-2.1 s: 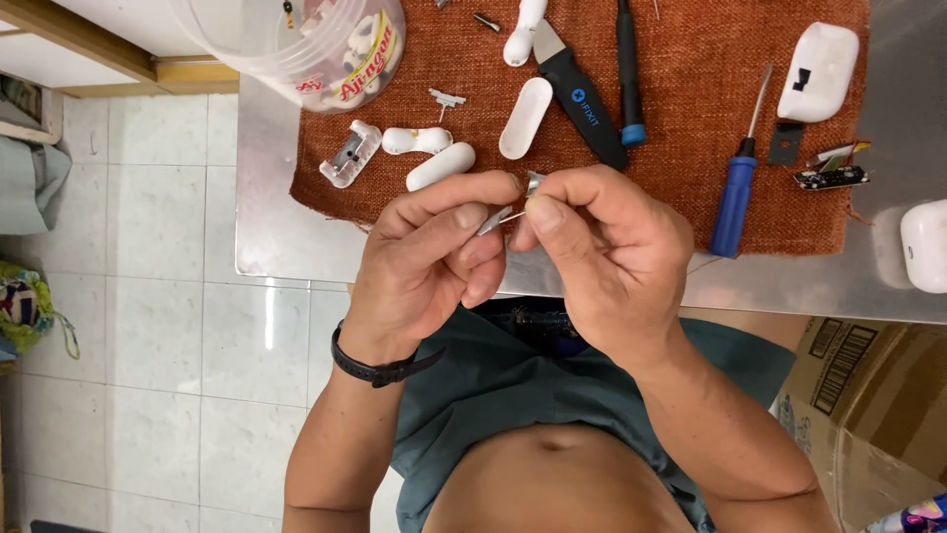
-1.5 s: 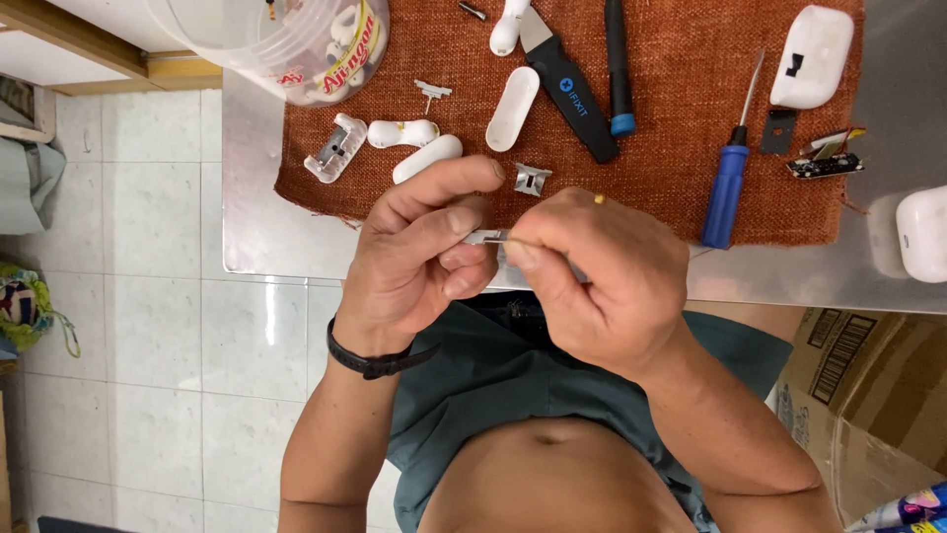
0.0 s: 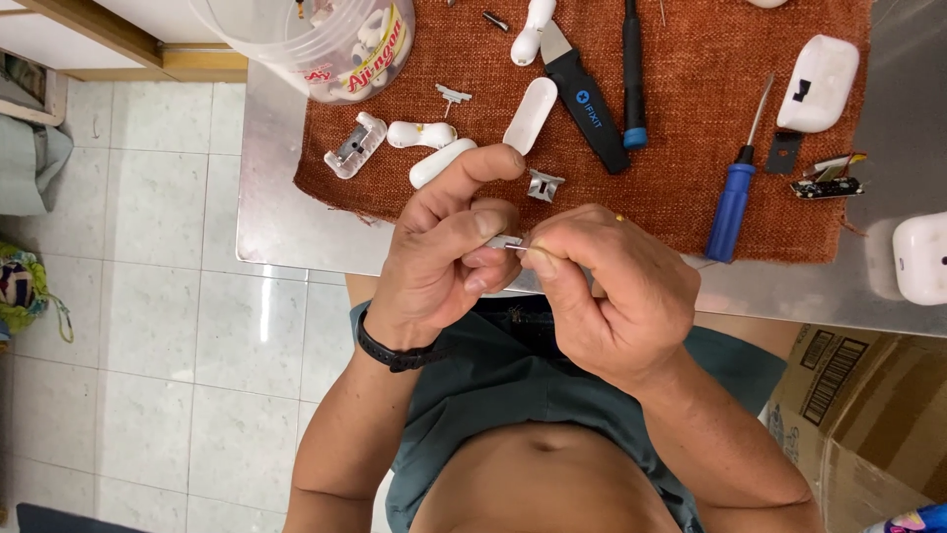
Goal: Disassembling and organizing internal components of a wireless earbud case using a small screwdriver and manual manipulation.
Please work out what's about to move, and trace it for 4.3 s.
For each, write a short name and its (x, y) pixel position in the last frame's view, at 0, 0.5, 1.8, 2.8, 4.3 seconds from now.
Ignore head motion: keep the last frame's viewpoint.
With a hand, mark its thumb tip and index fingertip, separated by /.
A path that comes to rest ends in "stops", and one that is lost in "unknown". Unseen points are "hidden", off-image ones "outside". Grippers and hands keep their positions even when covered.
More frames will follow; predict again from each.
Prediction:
small grey hinge strip: (505, 243) (508, 243) (547, 283) (511, 221) (542, 208)
thin metal pin: (519, 247) (525, 249) (545, 277) (540, 199) (576, 188)
left hand: (501, 219)/(522, 168) (503, 221)/(529, 164) (539, 309)/(562, 271) (507, 217)/(524, 195) (512, 127)/(522, 118)
right hand: (544, 246)/(535, 247) (546, 249)/(541, 247) (551, 263)/(557, 277) (563, 190)/(556, 204) (606, 178)/(591, 205)

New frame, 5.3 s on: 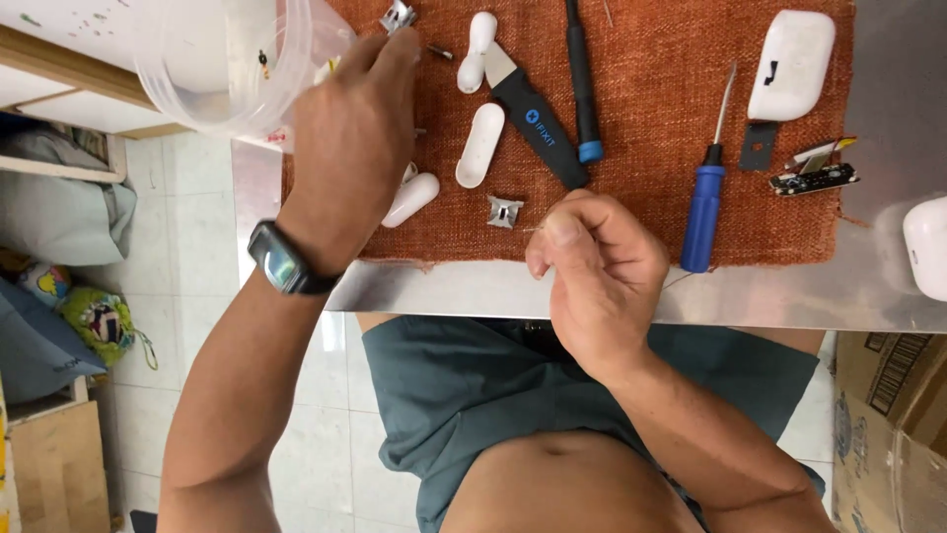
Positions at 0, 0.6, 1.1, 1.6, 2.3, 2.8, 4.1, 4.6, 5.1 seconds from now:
thin metal pin: (537, 228) (519, 233) (512, 227) (469, 234) (439, 266) (451, 250) (603, 249) (567, 428) outside
T-shaped grey hinge piece with rod: (410, 131) (410, 131) (428, 132) (433, 232) (434, 264) (445, 253) hidden (443, 223) (443, 223)
curved silver hinge bracket: (505, 212) (505, 212) (505, 212) (505, 212) (505, 212) (505, 212) (505, 212) (524, 404) outside
left hand: (407, 52)/(404, 57) (399, 144)/(382, 163) (409, 135)/(420, 146) (406, 235)/(433, 212) (411, 253)/(443, 255) (418, 247)/(444, 237) (480, 236)/(473, 216) (502, 414)/(508, 414) outside
right hand: (559, 219)/(548, 246) (546, 224)/(536, 244) (537, 219)/(528, 242) (497, 222)/(490, 237) (455, 257)/(465, 263) (459, 248)/(470, 260) (615, 257)/(611, 255) (599, 449)/(576, 425) outside

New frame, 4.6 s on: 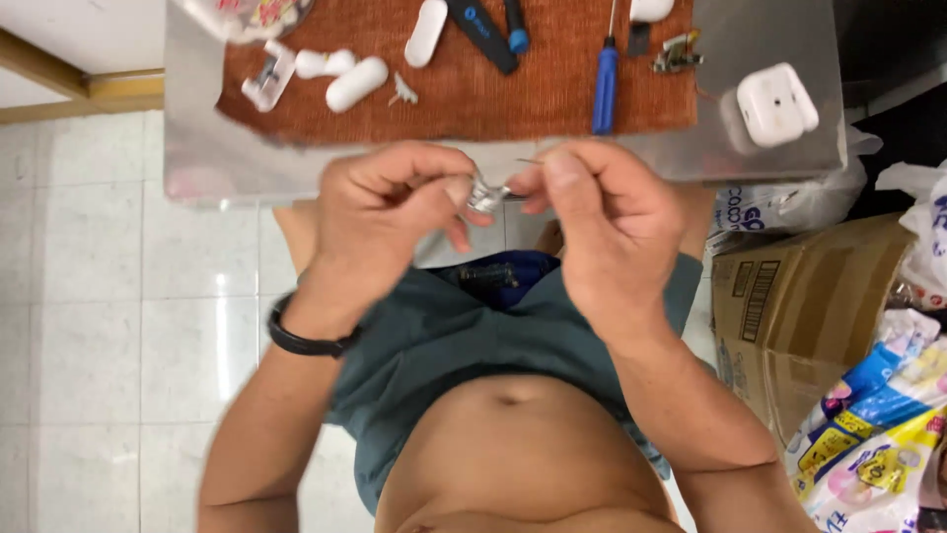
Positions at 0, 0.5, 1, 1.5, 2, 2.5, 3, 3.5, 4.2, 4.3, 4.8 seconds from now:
thin metal pin: (528, 161) (523, 293) (515, 489) (483, 517) (462, 525) (470, 492) (468, 492) (477, 499) (480, 406) (489, 390) (492, 383)
curved silver hinge bracket: (485, 195) (526, 439) (456, 410) (431, 448) (424, 445) (436, 429) (432, 424) (433, 427) (460, 376) (470, 373) (471, 345)
left hand: (470, 181)/(474, 185) (523, 448)/(499, 400) (450, 441)/(429, 391) (426, 469)/(426, 447) (415, 484)/(419, 444) (433, 464)/(430, 432) (433, 460)/(430, 430) (435, 462)/(429, 435) (447, 406)/(446, 372) (453, 418)/(454, 355) (469, 382)/(453, 328)
right hand: (556, 162)/(534, 169) (592, 509)/(551, 458) (567, 528)/(540, 464) (521, 531)/(507, 499) (501, 528)/(496, 511) (499, 490)/(496, 488) (502, 492)/(499, 490) (518, 501)/(509, 494) (500, 404)/(492, 417) (505, 392)/(494, 403) (513, 385)/(510, 401)

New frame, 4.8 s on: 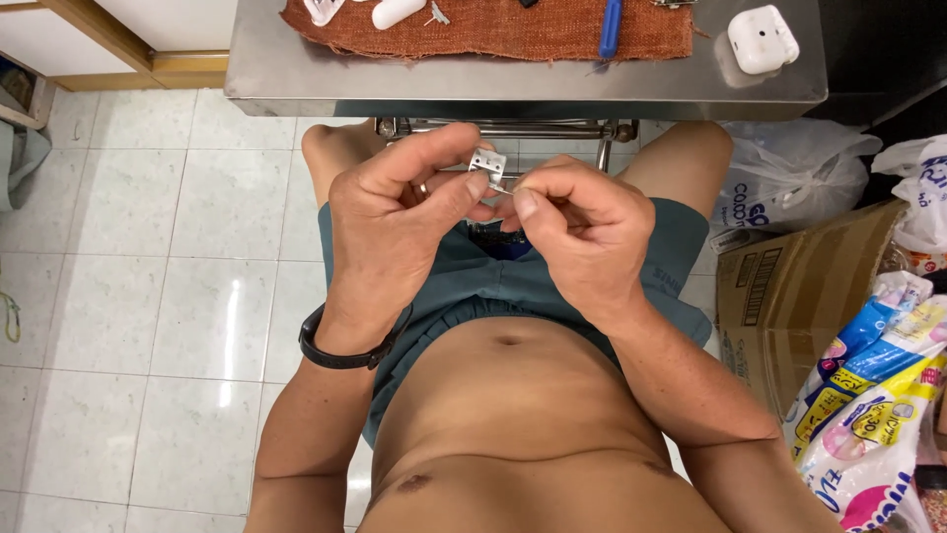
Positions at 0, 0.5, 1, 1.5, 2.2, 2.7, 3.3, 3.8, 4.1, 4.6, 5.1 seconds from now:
thin metal pin: (503, 190) (512, 176) (538, 186) (592, 159) (622, 129) (605, 124) (567, 133) (516, 173) (503, 194) hidden hidden
T-shaped grey hinge piece with rod: (438, 15) (438, 15) (438, 15) (438, 15) hidden hidden (484, 117) hidden hidden hidden (491, 101)
curved silver hinge bracket: (487, 166) (496, 161) (536, 161) (573, 146) (611, 110) (593, 111) (553, 118) (501, 164) (490, 188) (514, 182) (532, 159)
left hand: (484, 184)/(474, 135) (491, 171)/(486, 136) (523, 175)/(524, 141) (472, 44)/(479, 52) (430, 14)/(418, 32) (428, 21)/(431, 28) (470, 111)/(490, 101) (455, 137)/(478, 152) (476, 160)/(498, 157) (501, 167)/(541, 131) (481, 114)/(503, 60)
right hand: (522, 191)/(518, 209) (528, 172)/(513, 184) (552, 175)/(542, 189) (597, 153)/(591, 171) (629, 139)/(622, 144) (620, 132)/(605, 141) (576, 138)/(568, 146) (542, 175)/(531, 189) (522, 193)/(515, 201) (510, 208)/(500, 215) (561, 175)/(548, 184)

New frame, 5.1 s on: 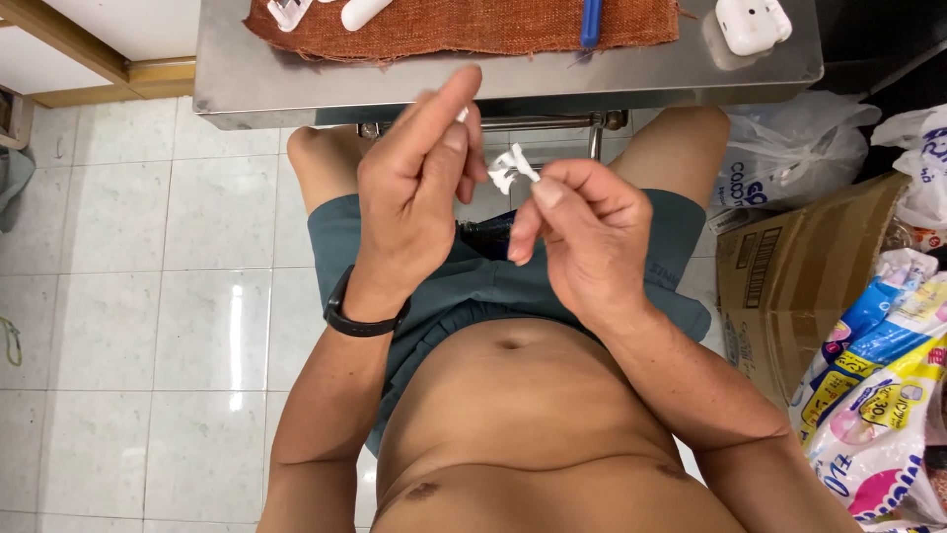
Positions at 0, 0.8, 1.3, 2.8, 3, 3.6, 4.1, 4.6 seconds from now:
thin metal pin: hidden (518, 182) (511, 192) (467, 228) (466, 226) (443, 216) (436, 213) (428, 208)
T-shaped grey hinge piece with rod: (462, 114) (464, 202) hidden (418, 171) (406, 168) (407, 171) (407, 160) (407, 179)
curved silver hinge bracket: (512, 169) (500, 163) (491, 178) (441, 232) (436, 233) (418, 224) (413, 220) (411, 219)
left hand: (453, 127)/(471, 70) (455, 212)/(457, 163) (435, 198)/(436, 176) (401, 192)/(422, 133) (393, 191)/(414, 120) (402, 180)/(422, 163) (400, 179)/(407, 157) (398, 175)/(406, 161)
right hand: (543, 184)/(530, 194) (529, 188)/(518, 200) (527, 195)/(516, 219) (485, 209)/(495, 228) (486, 207)/(493, 227) (466, 194)/(474, 217) (454, 190)/(473, 212) (454, 188)/(472, 208)

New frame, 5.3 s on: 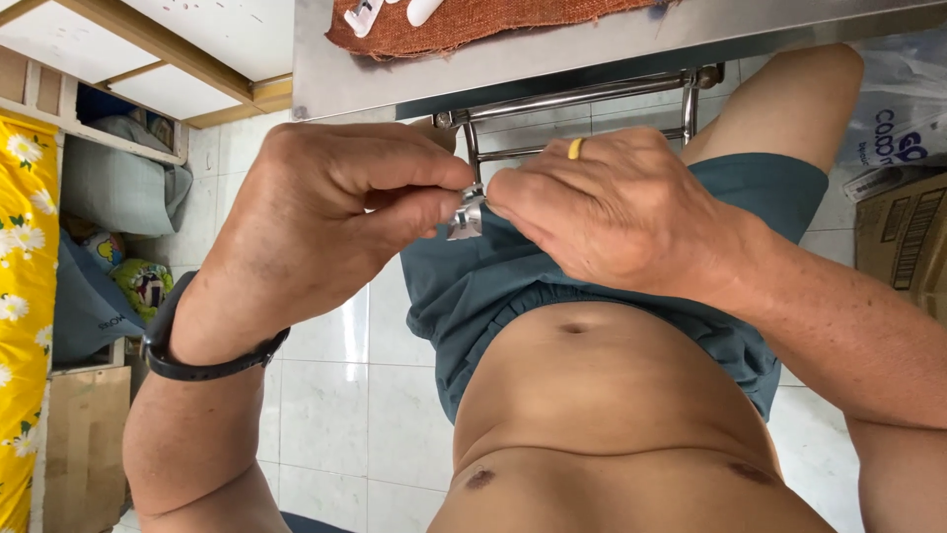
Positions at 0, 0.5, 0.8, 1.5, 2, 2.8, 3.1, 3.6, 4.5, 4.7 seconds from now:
thin metal pin: (484, 197) (499, 188) (521, 170) (579, 123) (575, 134) (578, 161) (583, 148) (590, 164) hidden hidden
T-shaped grey hinge piece with rod: (469, 192) (479, 194) (504, 161) (550, 159) (544, 163) (543, 190) (549, 177) (555, 171) (520, 172) (490, 154)
curved silver hinge bracket: (466, 221) (487, 215) (517, 185) (566, 175) (559, 180) (557, 205) (558, 191) (556, 188) (526, 183) (496, 164)
left hand: (458, 194)/(473, 194) (477, 216)/(484, 169) (502, 185)/(490, 134) (539, 166)/(524, 130) (531, 176)/(523, 133) (530, 205)/(535, 179) (523, 187)/(541, 181) (523, 176)/(542, 177) (500, 181)/(504, 179) (476, 164)/(477, 158)
right hand: (523, 164)/(523, 196) (508, 172)/(517, 190) (527, 144)/(518, 147) (564, 139)/(559, 149) (563, 146)/(555, 158) (563, 176)/(552, 173) (566, 156)/(554, 163) (580, 173)/(565, 150) (539, 156)/(525, 142) (511, 132)/(495, 128)

